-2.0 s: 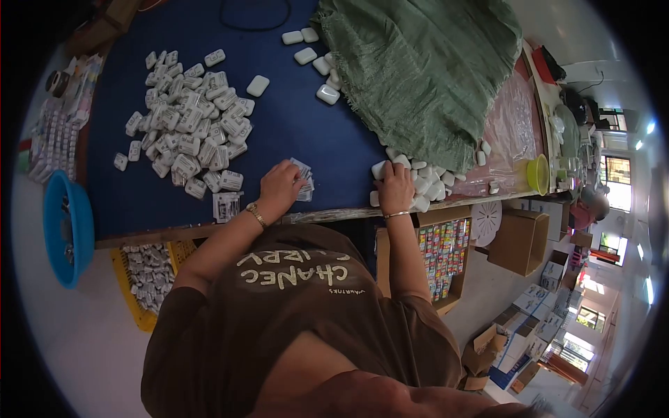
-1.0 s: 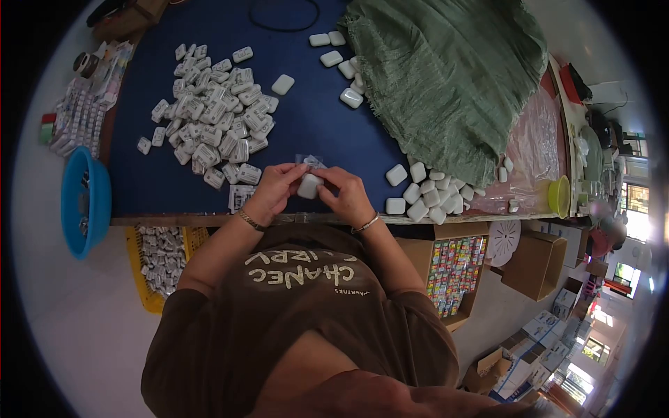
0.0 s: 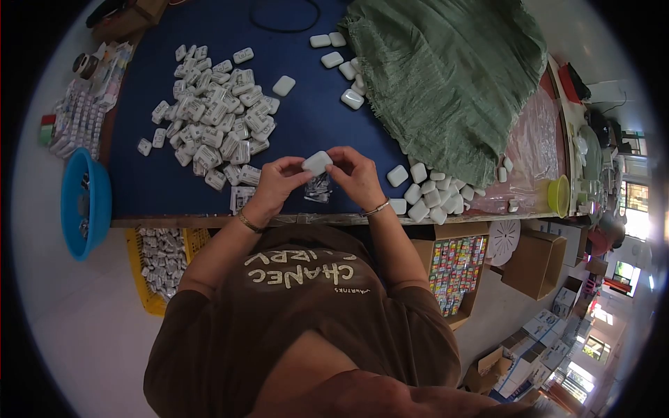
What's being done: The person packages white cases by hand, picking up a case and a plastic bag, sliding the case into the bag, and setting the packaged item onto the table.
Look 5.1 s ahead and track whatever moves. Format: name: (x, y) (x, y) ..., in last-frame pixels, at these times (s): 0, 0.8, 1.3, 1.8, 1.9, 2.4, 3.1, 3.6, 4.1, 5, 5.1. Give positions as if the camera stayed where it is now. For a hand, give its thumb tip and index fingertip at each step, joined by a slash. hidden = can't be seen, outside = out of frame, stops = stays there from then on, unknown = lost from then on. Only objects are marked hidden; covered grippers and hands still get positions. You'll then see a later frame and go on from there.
white case: (317, 163) (300, 166) hidden hidden hidden hidden hidden hidden hidden hidden hidden
white case: (397, 176) (397, 176) (395, 171) (330, 182) (316, 182) (331, 152) (326, 158) (318, 160) (309, 163) hidden hidden
left hand: (309, 170)/(309, 164) (301, 158)/(304, 158) (322, 184)/(312, 179) (310, 171)/(307, 171) (305, 164)/(309, 168) (303, 166)/(305, 165) (305, 168)/(307, 166) (308, 168)/(310, 163) (311, 165)/(312, 163) (321, 178)/(313, 173) (319, 175)/(311, 173)
right hand: (327, 166)/(328, 154) (316, 172)/(312, 161) (386, 169)/(395, 160) (330, 189)/(333, 177) (319, 184)/(322, 170) (339, 156)/(342, 141) (333, 162)/(336, 149) (325, 164)/(330, 154) (322, 165)/(321, 157) (369, 188)/(370, 183) (405, 190)/(409, 182)

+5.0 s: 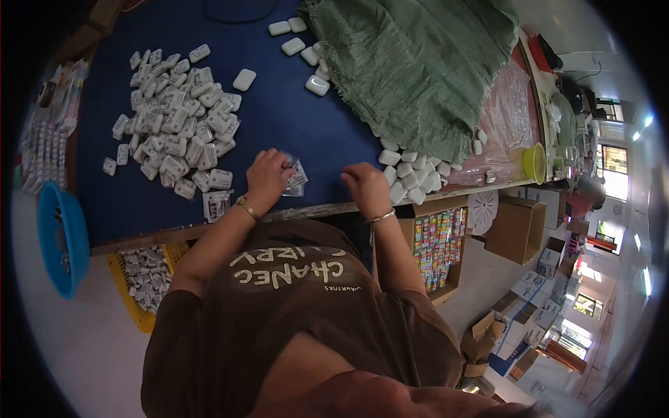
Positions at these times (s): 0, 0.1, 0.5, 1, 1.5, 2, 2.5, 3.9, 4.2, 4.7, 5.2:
white case: (390, 176) (387, 174) (375, 166) (287, 174) (289, 157) (286, 158) (273, 168) hidden hidden hidden hidden
white case: (373, 192) (373, 192) (373, 192) (373, 192) (373, 192) (373, 192) (373, 192) (312, 180) (293, 174) (308, 151) (299, 158)
clear printed plastic bag: (291, 165) (291, 165) (284, 161) (280, 159) (282, 165) (282, 161) (276, 168) hidden hidden hidden hidden
left hand: (293, 172)/(284, 168) (290, 169)/(282, 167) (276, 161)/(275, 161) stops
right hand: (344, 177)/(344, 171) (381, 174)/(384, 165) (380, 173)/(381, 159) (293, 176)/(295, 160) (302, 157)/(299, 139) (297, 160)/(299, 145) (291, 164)/(284, 154) (317, 189)/(314, 172) (303, 179)/(299, 163) (312, 153)/(317, 134) (307, 159)/(311, 143)

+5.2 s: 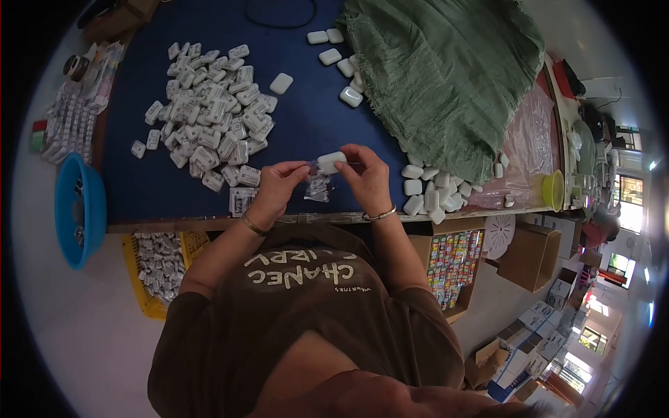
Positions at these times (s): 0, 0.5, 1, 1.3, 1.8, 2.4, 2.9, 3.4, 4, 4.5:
white case: (331, 163) (322, 166) (318, 169) (311, 170) hidden hidden hidden hidden hidden hidden
white case: (412, 171) (412, 171) (412, 171) (412, 171) (412, 171) (401, 170) (318, 172) (338, 155) (337, 159) (329, 167)
clear printed plastic bag: hidden hidden hidden hidden hidden (319, 174) (313, 159) (315, 172) (318, 171) (320, 168)
left hand: (306, 169)/(309, 165) (314, 176)/(312, 166) (317, 175)/(321, 174) (313, 169)/(318, 169) (280, 128)/(277, 115) (316, 172)/(312, 172) (299, 157)/(312, 160) (305, 167)/(310, 166) (308, 172)/(310, 167) (314, 174)/(315, 165)
right hand: (337, 165)/(343, 151) (330, 168)/(334, 156) (327, 168)/(328, 156) (318, 173)/(315, 161) (333, 168)/(329, 157) (408, 174)/(412, 161) (320, 183)/(323, 168) (344, 158)/(351, 146) (342, 163)/(348, 151) (333, 169)/(339, 158)

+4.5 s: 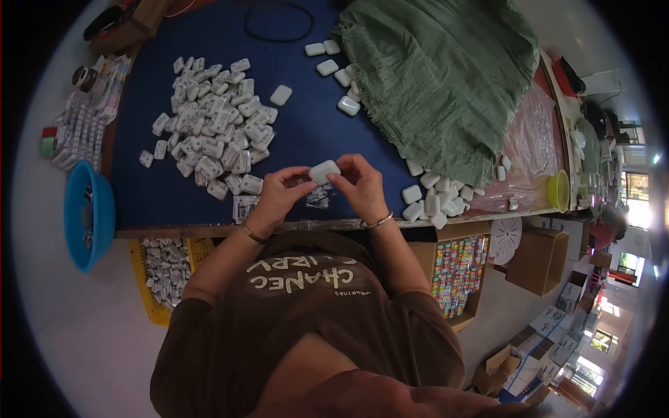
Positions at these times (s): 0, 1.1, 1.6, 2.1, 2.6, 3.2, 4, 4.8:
white case: (324, 172) (188, 85) hidden hidden hidden hidden hidden hidden
clear printed plastic bag: (318, 175) (189, 82) hidden hidden hidden hidden hidden hidden
pile of bagged white cases: (214, 123) (214, 123) (214, 123) (214, 123) (214, 123) (214, 123) (206, 106) (190, 64)
left hand: (311, 181)/(312, 172) (190, 87)/(181, 89) (162, 231)/(165, 224) (167, 258)/(170, 252) (170, 268)/(172, 260) (174, 267)/(175, 259) (227, 162)/(202, 135) (239, 146)/(236, 131)
right hand: (330, 176)/(336, 164) (588, 364)/(584, 372) (593, 337)/(596, 333) (583, 352)/(595, 340) (558, 331)/(574, 312) (526, 298)/(547, 273) (229, 158)/(223, 123) (330, 116)/(330, 110)

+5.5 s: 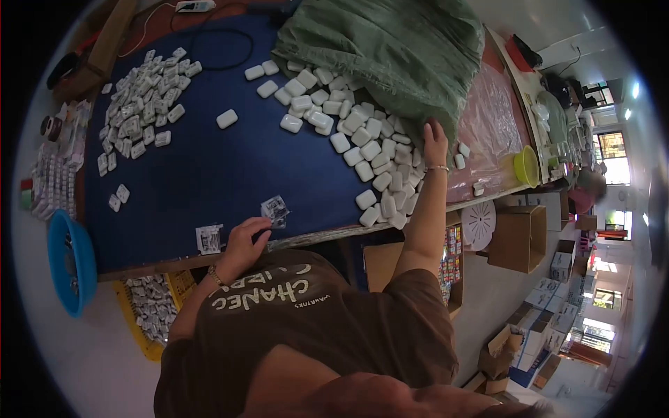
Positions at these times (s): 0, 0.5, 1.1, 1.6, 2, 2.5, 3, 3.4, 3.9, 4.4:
white case: hidden hidden (311, 194) (304, 190) (287, 217) (289, 211) (284, 205) (274, 200) (272, 204) (270, 207)
green woven sack: (392, 52) (380, 82) stops
bunch of plain white cases: (385, 178) (351, 182) (284, 154) stops
left hand: (269, 234)/(270, 224) (286, 219)/(288, 202) (274, 221)/(269, 210) (271, 215)/(269, 213) (264, 215)/(264, 211) (262, 221)/(262, 216) (266, 228)/(264, 225) (254, 217)/(254, 214) (258, 215)/(258, 212) (267, 214)/(268, 212)
right hand: (425, 125)/(431, 120) (380, 166)/(396, 161) (326, 205)/(337, 189) (298, 195)/(302, 179) (287, 223)/(285, 207) (286, 218)/(286, 202) (288, 208)/(289, 194) (281, 201)/(279, 185) (279, 207)/(279, 191) (275, 206)/(275, 196)

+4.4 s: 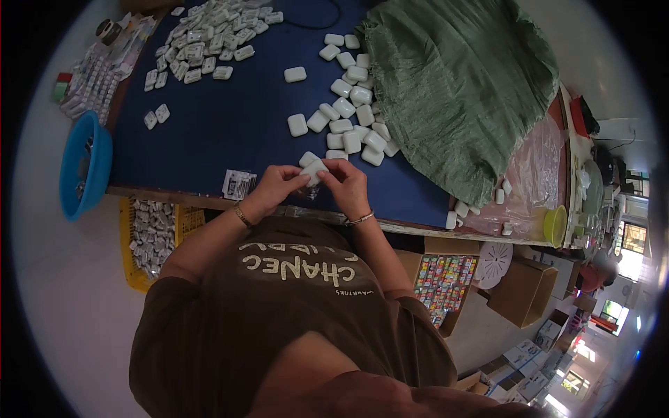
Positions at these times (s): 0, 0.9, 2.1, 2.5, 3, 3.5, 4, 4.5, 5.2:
white case: (315, 172) (167, 91) stops
white case: (308, 159) (310, 162) (325, 160) (321, 168) (314, 168) (308, 174) (301, 186) (206, 100) (206, 100)
white case: (337, 156) (337, 156) (337, 156) (337, 156) (337, 156) (337, 156) (337, 156) (335, 156) (330, 171)
clear printed plastic bag: (313, 175) (167, 91) stops
clear printed plastic bag: hidden (302, 184) (307, 174) (309, 176) (310, 170) (308, 175) (301, 187) (206, 100) (206, 100)
left hand: (308, 178)/(310, 177) (295, 183)/(293, 174) (299, 171)/(302, 170) (302, 177)/(304, 174) (306, 177)/(307, 166) (309, 174)/(311, 175) (304, 170)/(308, 176) (306, 192)/(303, 184) (306, 181)/(300, 177)
right hand: (319, 174)/(322, 164) (317, 164)/(321, 150) (331, 163)/(335, 148) (328, 170)/(331, 156) (319, 171)/(325, 160) (316, 171)/(317, 160) (309, 178)/(307, 167) (338, 168)/(340, 153) (329, 177)/(335, 165)

